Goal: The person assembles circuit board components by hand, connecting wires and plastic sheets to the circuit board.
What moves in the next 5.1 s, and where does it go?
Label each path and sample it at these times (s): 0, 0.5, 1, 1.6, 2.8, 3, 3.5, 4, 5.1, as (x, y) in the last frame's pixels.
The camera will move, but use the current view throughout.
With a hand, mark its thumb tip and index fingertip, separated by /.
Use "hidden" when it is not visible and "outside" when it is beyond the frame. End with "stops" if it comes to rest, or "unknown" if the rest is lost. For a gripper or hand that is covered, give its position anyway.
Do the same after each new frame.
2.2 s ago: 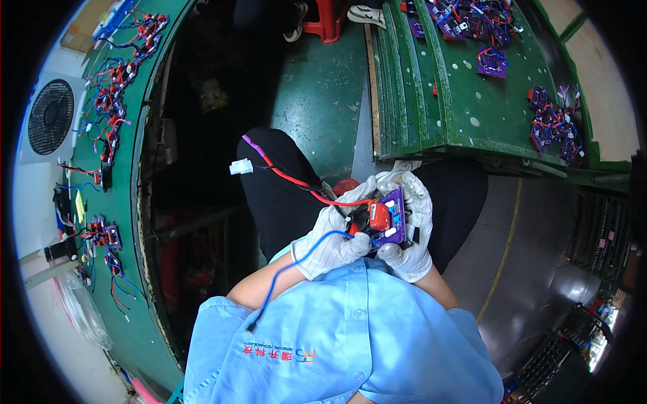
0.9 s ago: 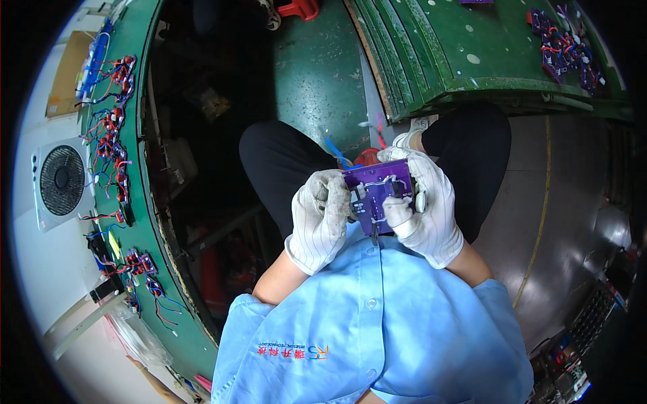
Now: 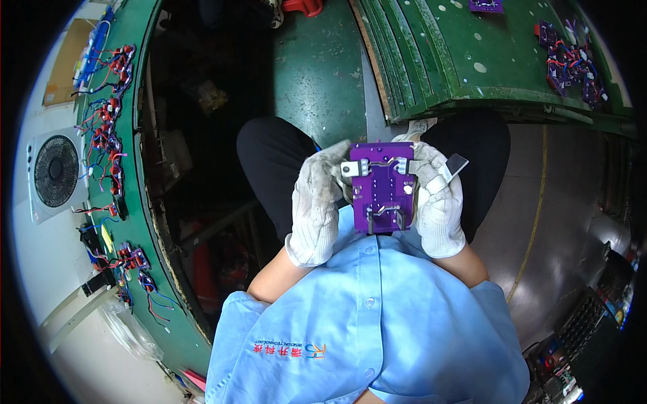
purple circuit board with wires: (382, 188) (349, 160) (359, 172) (368, 172) (365, 172) (365, 173) (366, 178) (363, 186) (375, 190)
left hand: (330, 162)/(354, 157) (342, 172)/(334, 151) (346, 189)/(336, 156) (336, 184)/(348, 166) (291, 168)/(344, 157) (293, 171)/(342, 157) (288, 182)/(341, 163) (279, 196)/(335, 172) (365, 153)/(358, 141)
right hand: (419, 165)/(406, 147) (365, 212)/(397, 138) (355, 231)/(385, 154) (411, 179)/(400, 164) (433, 174)/(396, 158) (431, 174)/(393, 154) (425, 176)/(394, 154) (406, 206)/(393, 167) (384, 168)/(382, 150)

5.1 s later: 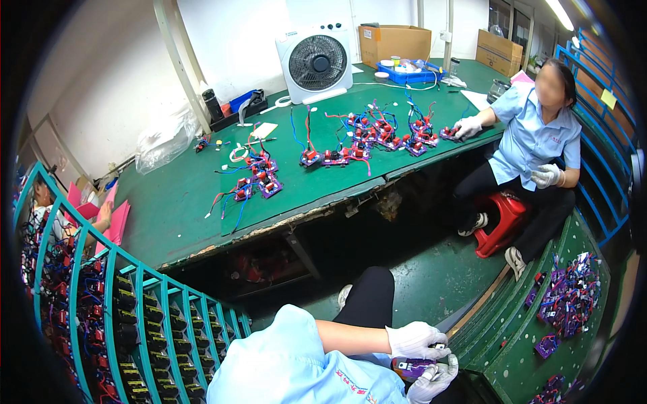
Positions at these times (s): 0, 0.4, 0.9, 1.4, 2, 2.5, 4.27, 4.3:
purple circuit board with wires: (416, 369) (414, 364) (448, 293) (347, 165) (287, 120) (292, 142) stops
left hand: (443, 353)/(441, 346) (441, 342)/(436, 340) (426, 250)/(439, 254) (319, 160)/(320, 182) (282, 96)/(291, 111) (225, 140)/(216, 147) (222, 191)/(209, 201) (222, 191)/(209, 201)
right hand: (432, 366)/(438, 360) (432, 358)/(448, 346) (462, 265)/(461, 262) (313, 127)/(310, 141) (309, 83)/(310, 91) (291, 91)/(293, 96) (139, 173)/(138, 172) (142, 173)/(142, 174)

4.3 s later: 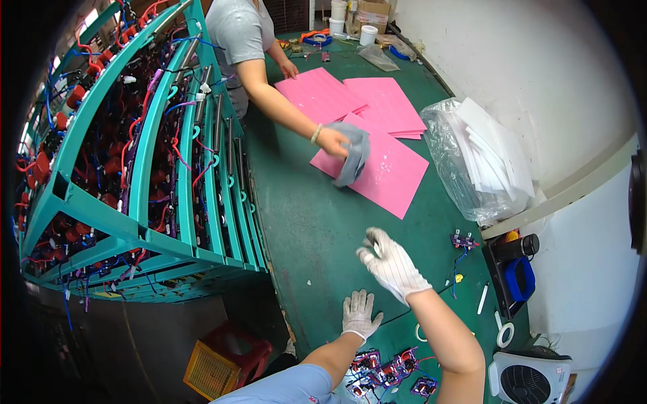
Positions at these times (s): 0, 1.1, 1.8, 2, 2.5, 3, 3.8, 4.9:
left hand: (381, 314)/(370, 294) (350, 314)/(343, 293) (316, 336)/(313, 318) (326, 342)/(325, 324) (312, 352)/(312, 335) (254, 373)/(248, 358) (271, 386)/(266, 369) (304, 353)/(302, 341)
right hand: (366, 250)/(374, 230) outside outside outside outside outside outside outside

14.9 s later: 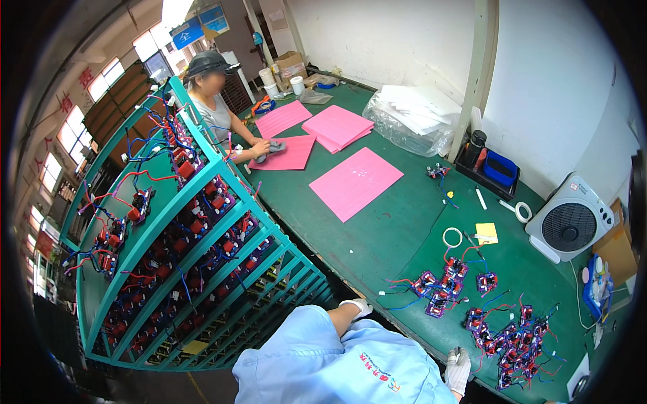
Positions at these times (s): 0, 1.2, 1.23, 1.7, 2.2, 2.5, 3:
left hand: (372, 306)/(365, 305) (381, 308)/(368, 305) (382, 308)/(368, 305) (374, 307)/(359, 308) (391, 324)/(374, 327) (388, 319)/(376, 326) (366, 358)/(355, 363)
right hand: (452, 353)/(457, 352) (450, 356)/(454, 354) (449, 356)/(453, 353) (444, 356)/(448, 357) (441, 378)/(446, 378) (455, 370)/(461, 367) (462, 356)/(470, 347)

